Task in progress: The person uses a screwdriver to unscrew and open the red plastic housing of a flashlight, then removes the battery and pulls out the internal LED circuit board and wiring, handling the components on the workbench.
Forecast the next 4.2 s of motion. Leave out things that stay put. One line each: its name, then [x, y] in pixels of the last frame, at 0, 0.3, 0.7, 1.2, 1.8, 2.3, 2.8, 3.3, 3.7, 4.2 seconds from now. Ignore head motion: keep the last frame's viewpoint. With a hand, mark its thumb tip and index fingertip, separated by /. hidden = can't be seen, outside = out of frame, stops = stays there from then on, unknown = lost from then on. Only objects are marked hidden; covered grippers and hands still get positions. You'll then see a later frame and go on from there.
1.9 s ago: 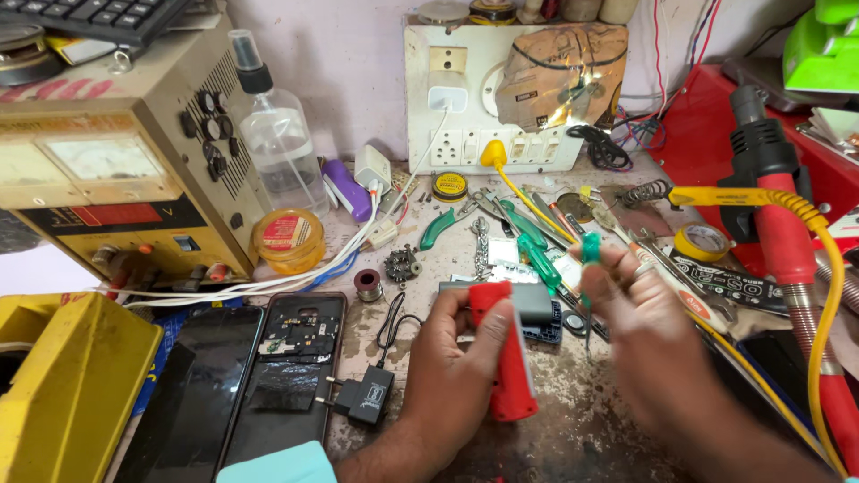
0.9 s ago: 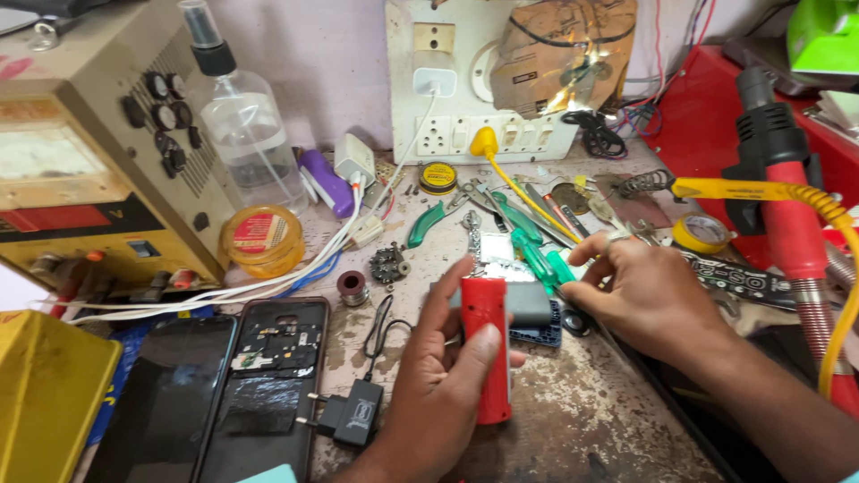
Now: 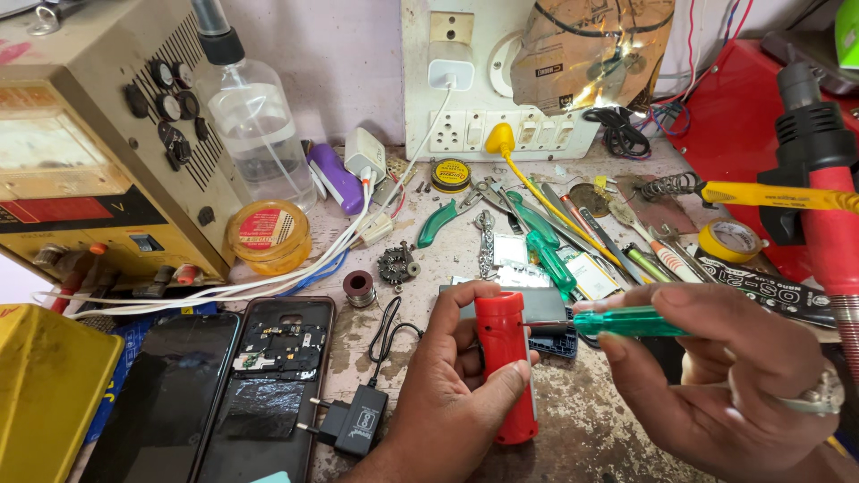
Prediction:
red plastic flashlight: [506, 366] [506, 365] [513, 382] [511, 415] stops
green-handled screwdriver: [611, 322] [643, 294] [637, 259] [580, 307] [604, 298] [617, 264] [581, 282] [580, 281] [560, 295] [587, 276]
left hand: [525, 371]/[500, 297] [521, 367]/[498, 295] [531, 394]/[495, 317] [559, 355]/[557, 354] [571, 342]/[578, 379] [517, 278]/[533, 277] [520, 292]/[497, 286] [529, 307]/[514, 301] [549, 318]/[541, 303] [509, 286]/[499, 306]
right hand: [618, 348]/[696, 296] [632, 300]/[717, 232] [661, 272]/[676, 216] [600, 320]/[597, 270] [645, 280]/[624, 238] [659, 287]/[663, 257] [628, 273]/[609, 253] [632, 261]/[601, 248] [603, 284]/[580, 274] [631, 264]/[614, 253]

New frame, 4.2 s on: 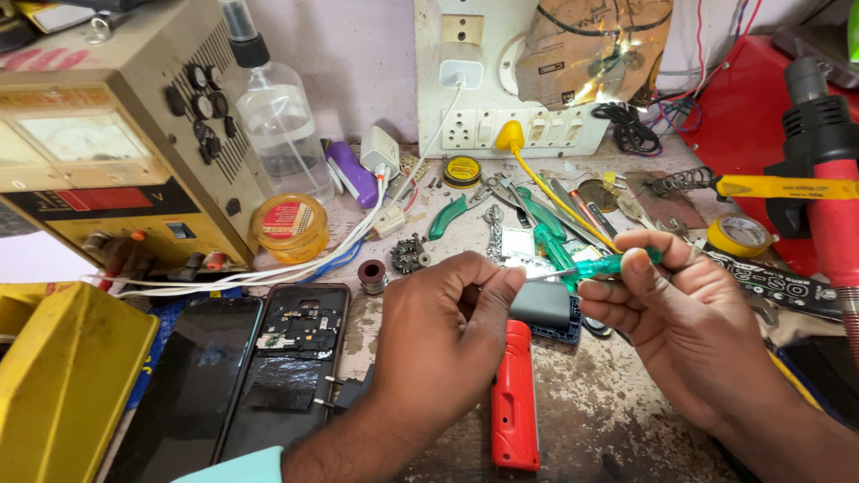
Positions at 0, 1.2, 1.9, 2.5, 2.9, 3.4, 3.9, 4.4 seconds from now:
red plastic flashlight: [514, 396] [518, 381] [522, 382] [522, 383] [524, 381] [521, 365] [531, 364] [531, 364]
green-handled screwdriver: [593, 268] [604, 304] [598, 316] [586, 320] [586, 326] [581, 339] [598, 349] [585, 334]
grey power bank: [534, 303] [534, 303] [534, 303] [534, 303] [534, 303] [534, 303] [505, 266] [494, 268]
left hand: [515, 275]/[505, 295] [535, 407]/[522, 322] [552, 412]/[533, 343] [545, 413]/[520, 349] [551, 416]/[543, 332] [522, 395]/[527, 346] [533, 394]/[531, 345] [535, 393]/[544, 334]
right hand: [637, 258]/[621, 247] [602, 328]/[642, 263] [606, 336]/[631, 296] [613, 329]/[607, 296] [595, 350]/[583, 291] [611, 337]/[584, 306] [619, 359]/[595, 311] [622, 352]/[588, 311]

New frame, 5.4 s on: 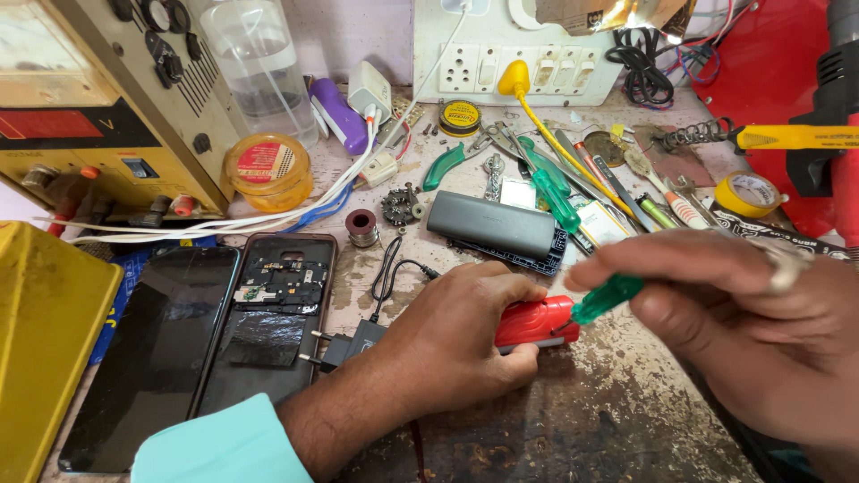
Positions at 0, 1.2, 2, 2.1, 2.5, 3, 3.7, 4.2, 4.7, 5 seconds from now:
red plastic flashlight: [528, 325] [542, 335] stops
green-handled screwdriver: [601, 299] [633, 272] [630, 306] [631, 300] [612, 312] [609, 305] [621, 283] [600, 285] [647, 287] [653, 276]
left hand: [531, 352]/[543, 296] [551, 373]/[549, 302] [552, 375]/[553, 310] [551, 376]/[551, 309] [552, 372]/[553, 312] [548, 371]/[547, 306] [543, 372]/[555, 304] [543, 369]/[552, 304] [540, 374]/[536, 289] [545, 379]/[540, 291]
right hand: [644, 301]/[613, 255] [663, 290]/[678, 234] [616, 332]/[713, 265] [623, 326]/[709, 261] [619, 335]/[643, 287] [616, 321]/[644, 276] [611, 306]/[695, 272] [627, 302]/[650, 276] [680, 304]/[710, 250] [680, 291]/[702, 231]

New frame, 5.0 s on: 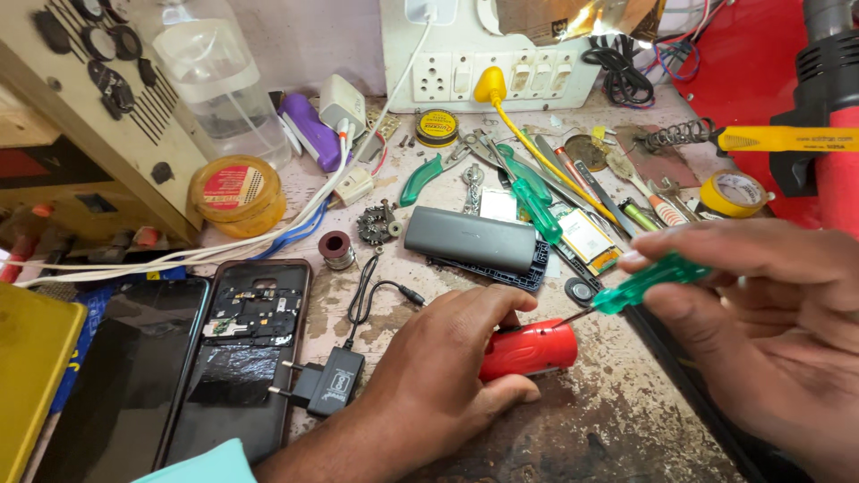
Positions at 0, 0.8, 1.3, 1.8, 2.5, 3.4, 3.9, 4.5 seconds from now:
red plastic flashlight: [523, 352] [544, 359] [569, 351] [572, 352] [560, 345] [567, 341] stops
green-handled screwdriver: [639, 286] [643, 297] [611, 317] [602, 316] [562, 320] [541, 297] [555, 302] [557, 303]
left hand: [535, 394]/[526, 303] [520, 393]/[518, 328] [540, 391]/[524, 326] [538, 390]/[532, 322] [546, 385]/[545, 322] [543, 377]/[531, 312] [543, 380]/[518, 310] [544, 380]/[516, 319]
right hand: [667, 299]/[686, 238] [679, 305]/[730, 245] [656, 341]/[699, 283] [635, 342]/[669, 288] [558, 348]/[609, 293] [579, 308]/[557, 268] [616, 324]/[585, 279] [623, 327]/[602, 295]

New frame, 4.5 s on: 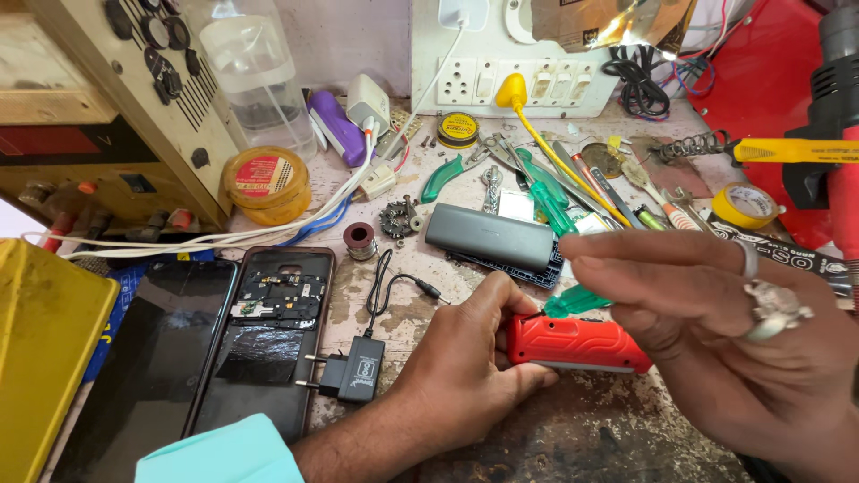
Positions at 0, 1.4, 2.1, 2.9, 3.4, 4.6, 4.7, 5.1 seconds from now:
red plastic flashlight: [578, 343] [580, 329] [568, 326] [578, 324] [576, 322] [571, 316] [569, 317] [574, 324]
green-handled screwdriver: [573, 301] [585, 284] [573, 300] [597, 265] [575, 308] [584, 323] [581, 312] [567, 314]
left hand: [553, 379]/[528, 318] [539, 357]/[529, 304] [551, 353]/[535, 297] [549, 354]/[533, 296] [544, 355]/[542, 297] [550, 353]/[538, 293] stops
right hand: [637, 326]/[619, 293] [641, 304]/[621, 263] [591, 310]/[581, 259] [621, 277]/[626, 213] [592, 332]/[587, 262] [610, 361]/[648, 310] [619, 344]/[657, 300] [625, 330]/[597, 293]

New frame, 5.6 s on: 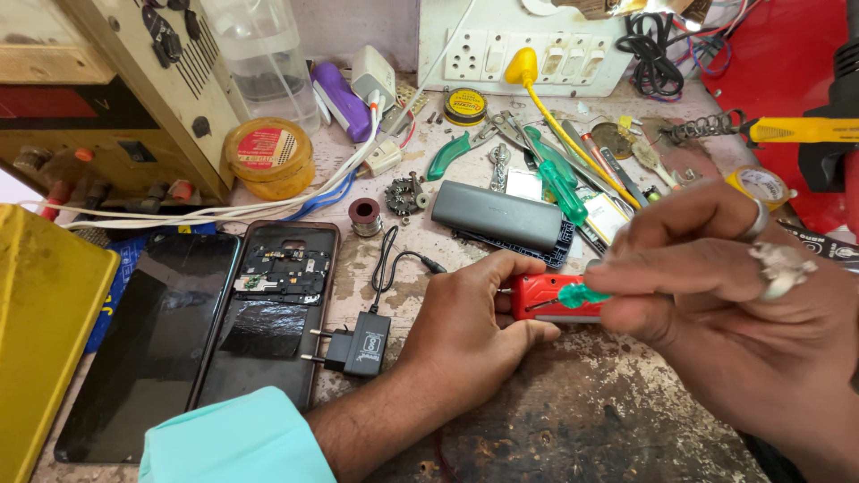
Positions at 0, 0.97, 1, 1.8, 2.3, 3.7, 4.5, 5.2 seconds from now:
green-handled screwdriver: [578, 295] [586, 298] [585, 294] [574, 302] [585, 296] [585, 294] [636, 264] [618, 281]
left hand: [554, 334]/[543, 274] [552, 332]/[539, 274] [552, 332]/[539, 274] [552, 333]/[542, 276] [551, 334]/[545, 278] [553, 333]/[545, 276] [551, 331]/[543, 277] [495, 308]/[518, 265]
right hand: [615, 309]/[604, 265] [616, 307]/[594, 255] [622, 294]/[605, 250] [624, 323]/[594, 272] [653, 323]/[607, 281] [628, 324]/[580, 271] [684, 261]/[666, 186] [585, 334]/[569, 273]

